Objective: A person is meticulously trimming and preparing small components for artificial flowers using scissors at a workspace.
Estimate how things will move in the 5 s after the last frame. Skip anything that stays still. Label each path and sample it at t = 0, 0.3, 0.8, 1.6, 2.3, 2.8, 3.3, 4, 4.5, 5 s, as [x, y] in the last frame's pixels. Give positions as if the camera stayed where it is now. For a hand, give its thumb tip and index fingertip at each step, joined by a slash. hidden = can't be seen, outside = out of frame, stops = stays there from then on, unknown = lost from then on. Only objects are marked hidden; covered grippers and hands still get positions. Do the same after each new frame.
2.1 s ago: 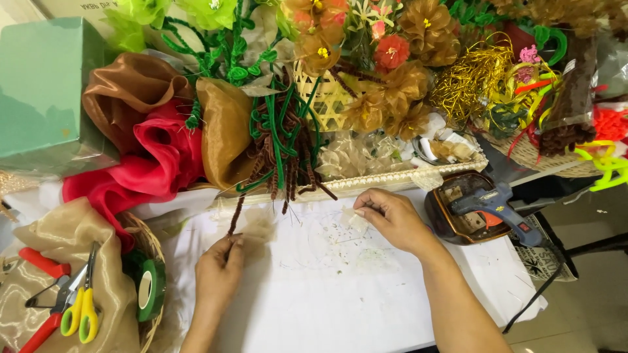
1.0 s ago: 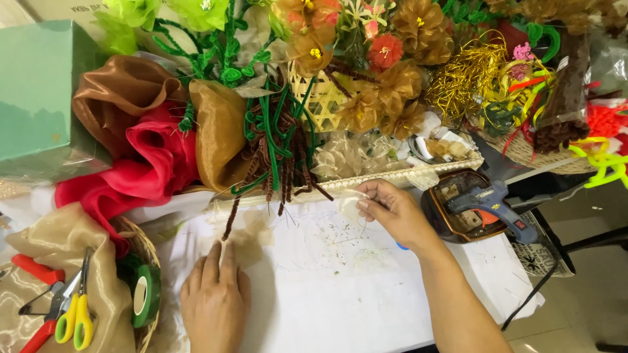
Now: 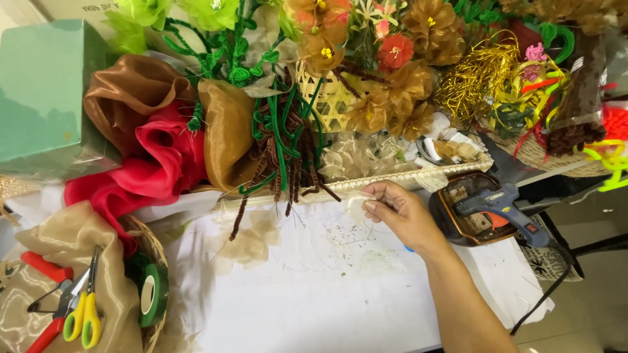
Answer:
sheer beige fabric petal: [358, 205] [361, 205] [332, 216] [323, 215] [316, 204] [324, 222] [345, 225] [343, 228] [347, 222] [348, 225]
left hand: outside [372, 250]/[372, 253] [336, 219]/[334, 226] [316, 211]/[317, 209] [310, 207]/[315, 206] [319, 221]/[324, 224] [337, 226]/[341, 218] [338, 229]/[343, 212] [336, 223]/[341, 212] [340, 228]/[343, 209]
right hand: [370, 206]/[365, 192] [376, 203]/[373, 190] [389, 190]/[393, 186] [377, 214]/[368, 203] [339, 230]/[328, 218] [356, 246]/[356, 241] [355, 220]/[352, 214] [361, 223]/[350, 225] [364, 208]/[357, 207] [357, 218]/[351, 215]

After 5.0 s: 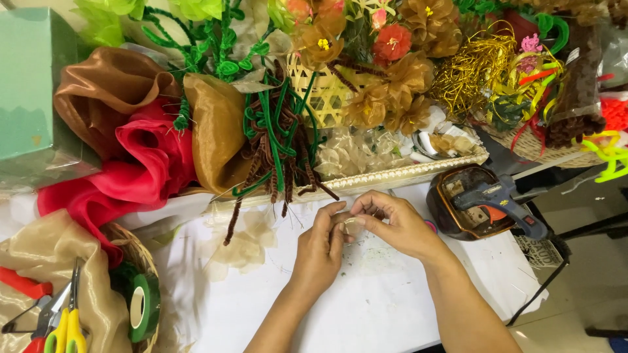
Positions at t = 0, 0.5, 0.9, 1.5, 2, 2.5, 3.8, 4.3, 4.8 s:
small blue and pink scissors: [429, 226] [429, 226] [429, 226] [429, 226] [429, 226] [429, 226] [413, 235] [402, 243] [390, 231]
left hand: [342, 227]/[344, 207] [337, 218]/[340, 204] [344, 221]/[348, 221] [337, 218]/[345, 222] [338, 219]/[342, 219] [335, 218]/[338, 220] [336, 220]/[336, 223] [335, 221]/[333, 226] [335, 225]/[337, 222]
right hand: [358, 216]/[353, 213] [359, 211]/[357, 211] [353, 215]/[352, 213] [351, 215]/[347, 213] [347, 213]/[346, 212] [347, 215]/[344, 213] [417, 241]/[423, 222] [413, 249]/[410, 231] [407, 237]/[400, 206]

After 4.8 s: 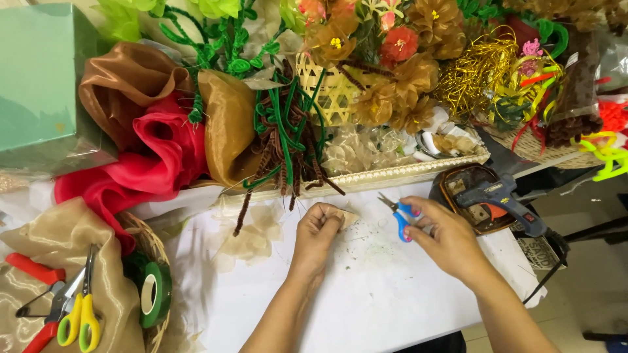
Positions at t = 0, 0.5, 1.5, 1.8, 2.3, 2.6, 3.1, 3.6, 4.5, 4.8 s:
sheer beige fabric petal: [346, 218] [349, 220] [383, 237] [381, 237] [395, 245] [399, 254] [370, 232] [377, 234] [386, 250] [379, 241]
small blue and pink scissors: [400, 213] [411, 195] [406, 195] [421, 181] [399, 195] [396, 194] [430, 202] [491, 197] [407, 194] [436, 184]
left hand: [341, 218]/[343, 215] [350, 221]/[353, 217] [379, 237]/[379, 239] [376, 235]/[377, 235] [393, 243]/[389, 246] [396, 249]/[392, 251] [365, 226]/[363, 230] [373, 233]/[372, 235] [383, 248]/[382, 250] [375, 240]/[372, 243]
right hand: [410, 231]/[404, 201] [412, 211]/[416, 184] [416, 220]/[420, 182] [432, 205]/[438, 168] [415, 214]/[409, 181] [413, 207]/[409, 177] [446, 217]/[438, 184] [498, 224]/[501, 188] [396, 216]/[386, 193] [427, 204]/[410, 182]

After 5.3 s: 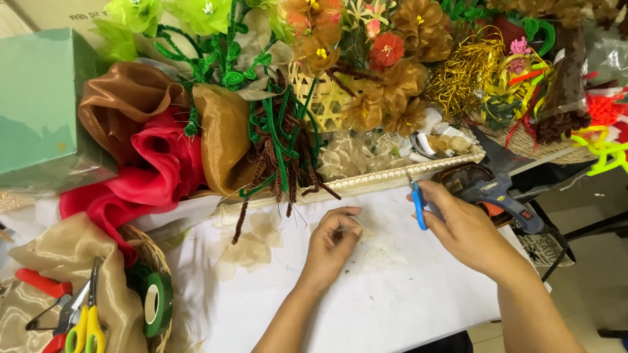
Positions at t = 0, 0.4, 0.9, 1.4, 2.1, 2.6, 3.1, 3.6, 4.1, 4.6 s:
small blue and pink scissors: [417, 197] [422, 194] [373, 203] [374, 203] [368, 208] [388, 220] [385, 251] stops
left hand: [358, 230]/[358, 233] [350, 224]/[349, 225] [354, 225]/[354, 225] [360, 226]/[360, 223] [357, 227]/[358, 225] [350, 221]/[352, 222] [352, 222]/[351, 227] stops
right hand: [424, 215]/[419, 186] [418, 212]/[425, 180] [366, 226]/[370, 193] [366, 224]/[370, 194] [372, 229]/[373, 197] [387, 242]/[390, 208] [389, 280]/[383, 251] [386, 274]/[381, 248] stops

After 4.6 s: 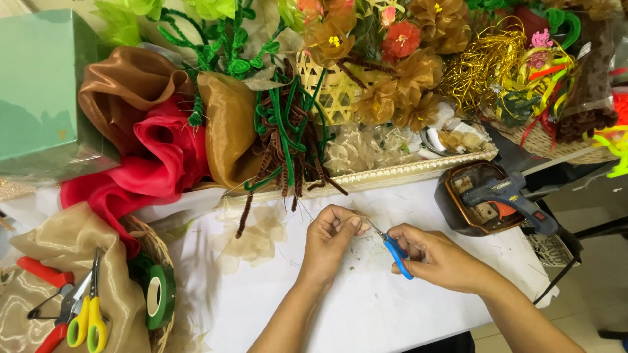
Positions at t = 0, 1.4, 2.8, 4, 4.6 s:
sheer beige fabric petal: [360, 225] [359, 221] [368, 222] [352, 213] [351, 212]
small blue and pink scissors: [391, 245] [400, 219] [393, 198] [395, 224] [391, 231]
left hand: [358, 219]/[355, 224] [357, 215]/[358, 217] [363, 224]/[365, 226] [348, 216]/[347, 212] [346, 217]/[344, 211]
right hand: [393, 270]/[388, 247] [393, 239]/[388, 212] [376, 215]/[383, 186] [389, 247]/[383, 217] [392, 255]/[383, 229]

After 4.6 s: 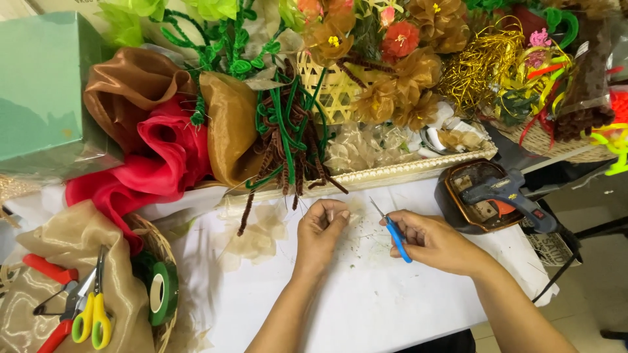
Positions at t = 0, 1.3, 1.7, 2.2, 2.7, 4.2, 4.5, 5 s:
sheer beige fabric petal: [351, 211] [347, 214] [348, 209] [345, 211] [341, 210] [351, 208] [358, 213] [370, 218]
small blue and pink scissors: [391, 229] [390, 218] [382, 210] [398, 233] [385, 225] [393, 198] [399, 196] [399, 197]
left hand: [346, 216]/[345, 209] [347, 216]/[347, 205] [344, 212]/[347, 208] [343, 217]/[342, 208] [340, 209]/[341, 201] [349, 212]/[353, 208] [345, 215]/[354, 204] [353, 224]/[367, 216]
right hand: [392, 254]/[383, 227] [383, 240]/[379, 214] [374, 231]/[371, 204] [397, 255]/[390, 231] [374, 243]/[373, 220] [375, 210]/[384, 195] [385, 207]/[386, 195] [387, 216]/[385, 197]

